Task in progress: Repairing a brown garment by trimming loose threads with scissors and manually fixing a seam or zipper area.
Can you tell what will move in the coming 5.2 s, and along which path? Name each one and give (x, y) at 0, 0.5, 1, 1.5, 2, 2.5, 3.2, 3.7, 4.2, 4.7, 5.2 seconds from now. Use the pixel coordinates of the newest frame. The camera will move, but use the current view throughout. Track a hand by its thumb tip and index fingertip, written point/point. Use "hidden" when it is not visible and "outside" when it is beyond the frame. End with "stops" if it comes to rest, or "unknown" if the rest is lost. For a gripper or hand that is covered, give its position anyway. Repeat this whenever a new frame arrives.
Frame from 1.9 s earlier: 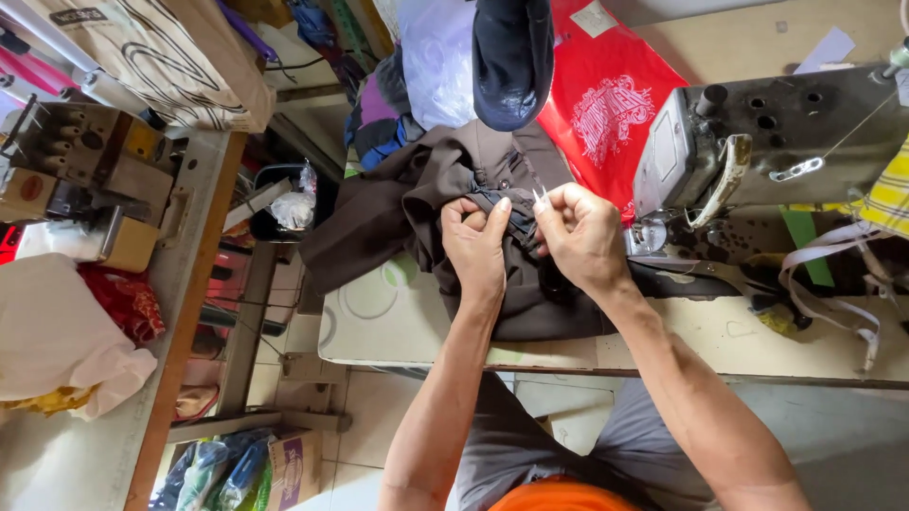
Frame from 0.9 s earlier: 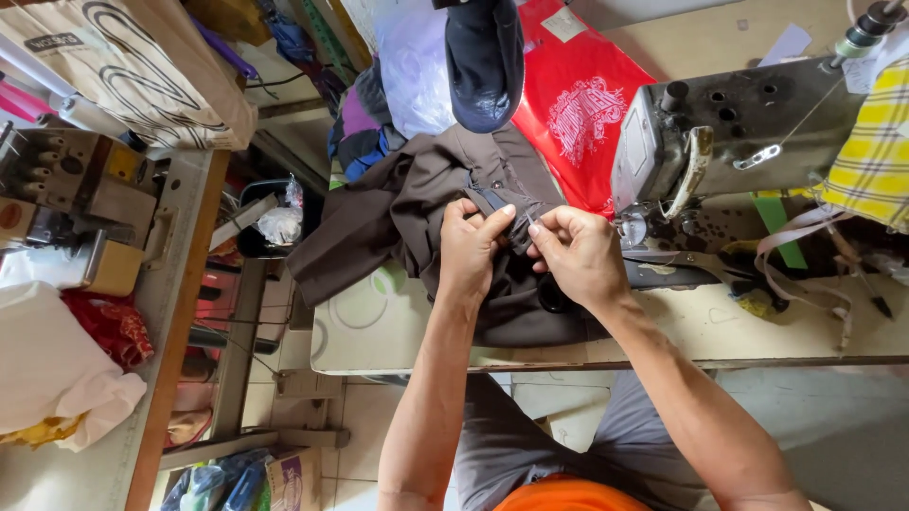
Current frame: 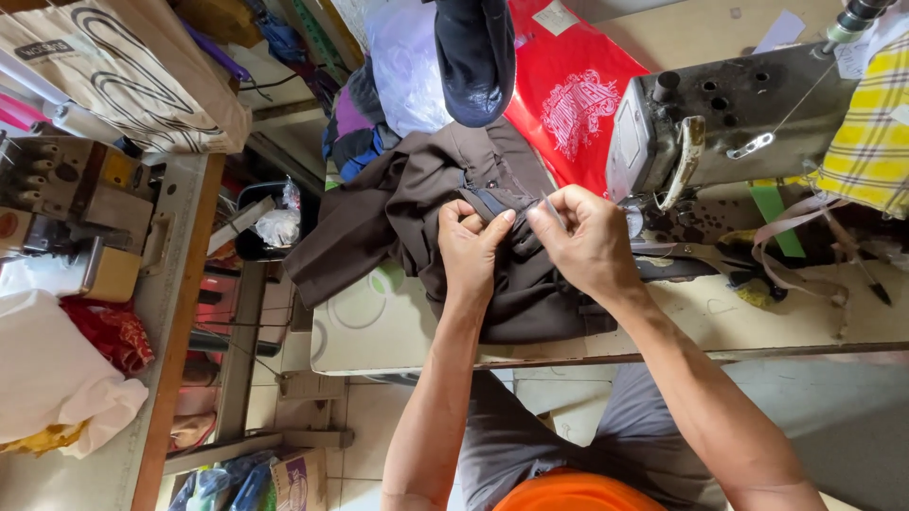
small thread snips: (557, 217) (566, 202) (553, 244) (548, 253) (549, 233) (551, 213) (523, 218) (523, 216) (545, 210) (546, 199) (534, 187)
left hand: (514, 212)/(476, 206) (512, 221)/(479, 212) (497, 215)/(460, 193) (486, 223)/(460, 195) (489, 225)/(496, 189) (480, 193)/(479, 204) (491, 187)/(489, 195) (495, 184)/(493, 193) (494, 176)/(488, 188) (456, 153)/(459, 166) (473, 205)/(466, 180)
right hand: (537, 210)/(537, 213) (535, 191)/(531, 200) (542, 262)/(523, 206) (535, 249)/(523, 237) (536, 238)/(526, 230) (529, 205)/(531, 200) (497, 207)/(496, 205) (499, 207)/(502, 204) (517, 192)/(523, 216) (505, 201)/(516, 219) (507, 178)/(518, 198)

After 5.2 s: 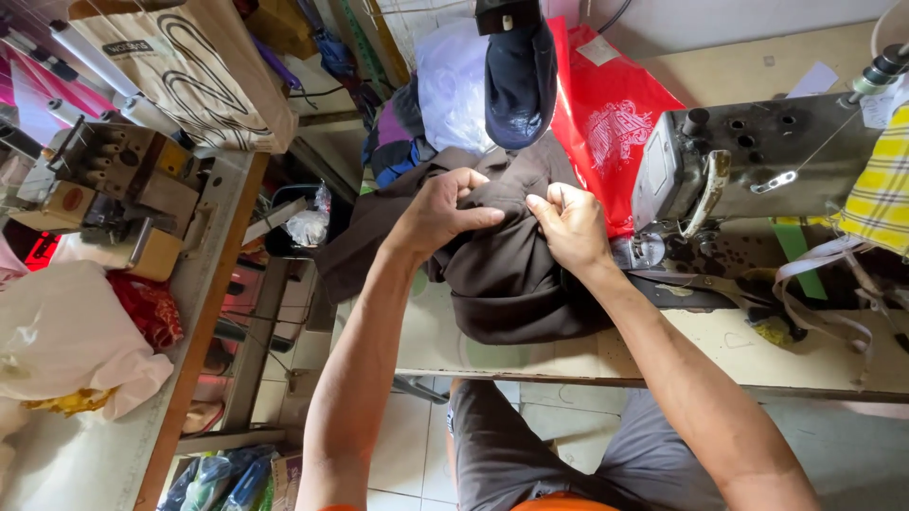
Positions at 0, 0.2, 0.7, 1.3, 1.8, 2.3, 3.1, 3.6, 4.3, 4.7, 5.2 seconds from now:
brown garment: (480, 248) (479, 250) (478, 243) (484, 234) (485, 231) (483, 232) (486, 233) stops
small thread snips: (561, 207) (558, 207) (549, 202) (537, 194) stops
left hand: (502, 217)/(498, 194) (498, 214)/(488, 187) (505, 200)/(503, 169) (511, 195)/(504, 164) (514, 201)/(503, 162) (517, 202)/(499, 163) (513, 201)/(500, 165) (518, 204)/(506, 169) (513, 205)/(500, 170) (512, 204)/(500, 170) (523, 204)/(505, 169)
right hand: (535, 197)/(544, 217) (530, 195)/(545, 215) (526, 182)/(537, 189) (539, 192)/(535, 195) (528, 204)/(537, 205) stops

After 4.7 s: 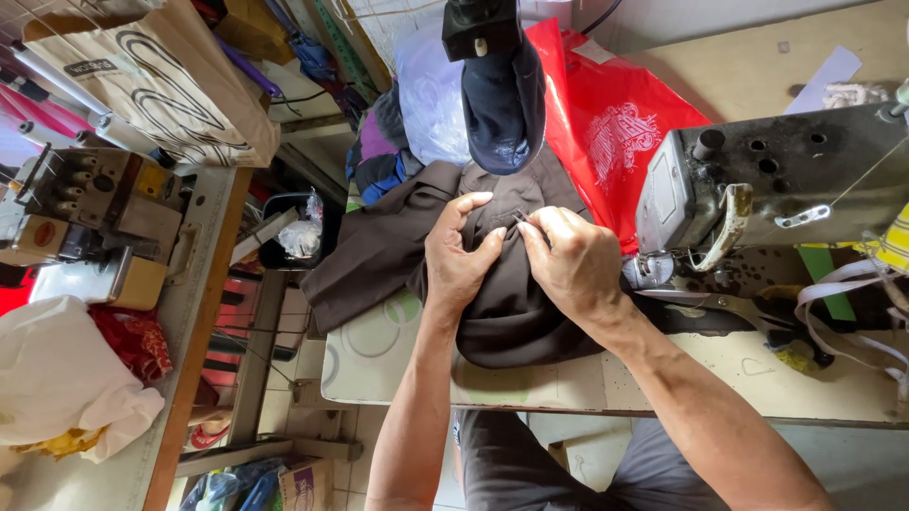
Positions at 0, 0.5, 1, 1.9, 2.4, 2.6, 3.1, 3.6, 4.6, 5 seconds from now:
right hand: (523, 226)/(533, 229) (522, 221)/(528, 227) (522, 224)/(532, 227) (517, 226)/(524, 229) (519, 224)/(525, 226) (521, 225)/(528, 227) (523, 227)/(530, 229) (512, 230)/(519, 234) stops

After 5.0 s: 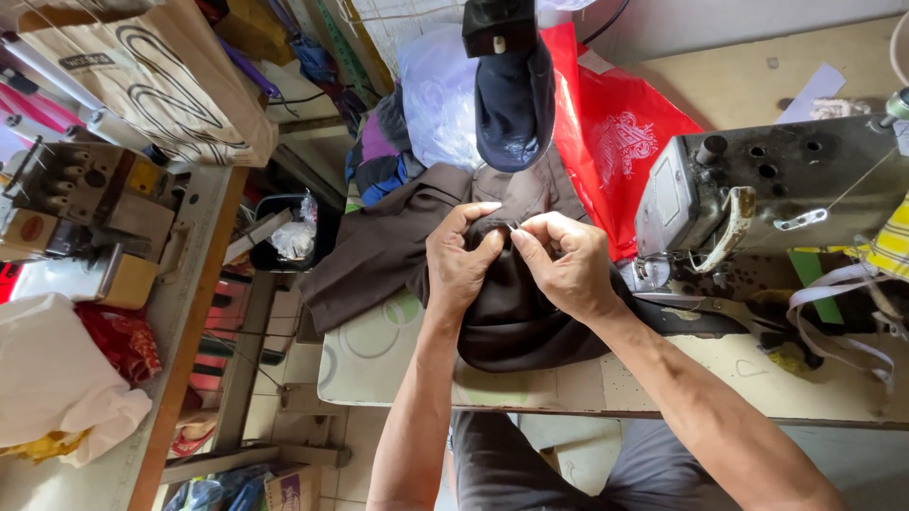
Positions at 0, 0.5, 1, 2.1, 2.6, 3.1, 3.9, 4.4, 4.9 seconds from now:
small thread snips: (521, 230) (532, 217) (521, 227) (523, 222) (527, 218) (562, 219) (563, 222) (560, 224) hidden
left hand: (505, 230)/(496, 204) (496, 229)/(486, 201) (497, 229)/(485, 204) (500, 231)/(493, 205) (499, 231)/(488, 204) (487, 238)/(472, 202) (463, 159)/(461, 177) (449, 152)/(455, 177) (461, 146)/(456, 169)
right hand: (517, 230)/(518, 239) (533, 212)/(532, 226) (519, 229)/(525, 233) (519, 221)/(524, 231) (526, 219)/(533, 227) (525, 223)/(532, 208) (536, 228)/(536, 221) (531, 224)/(539, 219) (514, 232)/(500, 239)

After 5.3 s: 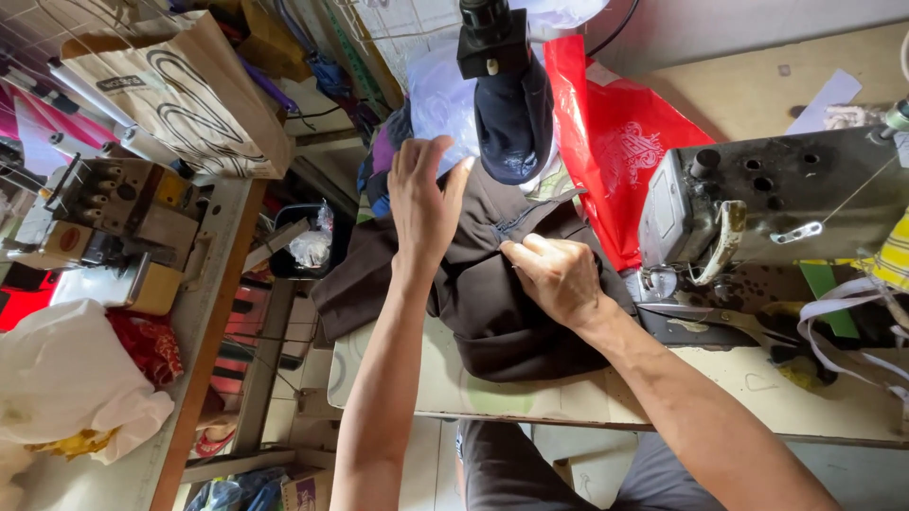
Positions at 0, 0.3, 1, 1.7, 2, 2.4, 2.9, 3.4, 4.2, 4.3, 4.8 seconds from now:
left hand: (466, 156)/(451, 148) (499, 217)/(497, 195) (473, 192)/(465, 197) (484, 203)/(473, 205) (492, 205)/(477, 205) (485, 204)/(473, 207) (483, 204)/(473, 208) (480, 208)/(470, 207) (467, 197)/(461, 200) (464, 197)/(461, 195) (521, 219)/(512, 206)
right hand: (512, 250)/(507, 251) (513, 253)/(504, 250) (520, 241)/(523, 236) (525, 240)/(515, 215) (514, 240)/(501, 232) (520, 248)/(505, 246) (519, 249)/(503, 244) (545, 226)/(538, 214) (539, 230)/(533, 228) (539, 227)/(529, 223) (536, 219)/(545, 200)

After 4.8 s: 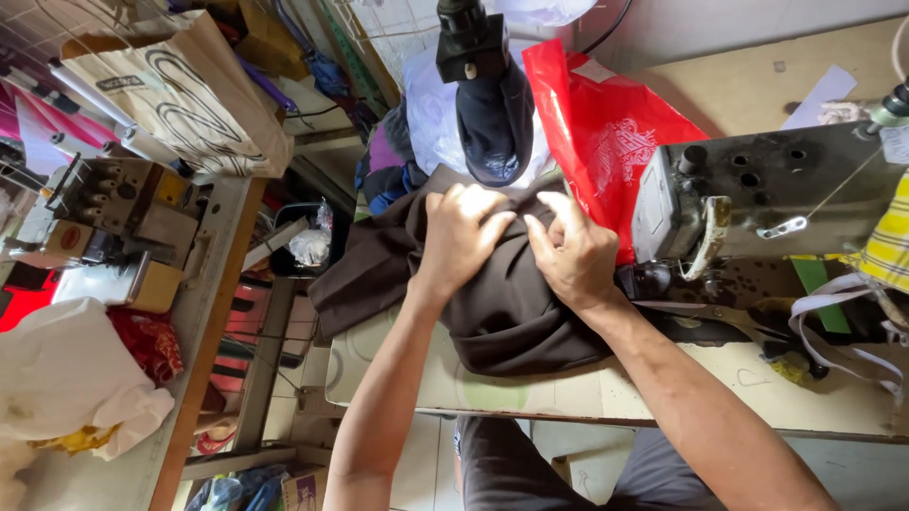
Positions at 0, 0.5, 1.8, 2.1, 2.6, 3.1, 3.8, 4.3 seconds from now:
brown garment: (486, 277) (486, 277) (379, 256) (411, 253) (421, 247) stops
small thread snips: hidden hidden hidden hidden (523, 226) (533, 216) (505, 241) (517, 230)
left hand: (517, 217)/(508, 203) (477, 211)/(467, 206) (214, 151)/(236, 168) (463, 222)/(427, 210) (468, 208)/(469, 200) (476, 208)/(491, 215) (485, 224)/(484, 218) (485, 226)/(486, 220)
right hand: (532, 216)/(540, 198) (490, 267)/(523, 266) (508, 311)/(515, 344) (483, 263)/(478, 245) (499, 223)/(496, 199) (521, 221)/(534, 220) (515, 244)/(512, 248) (522, 234)/(518, 244)

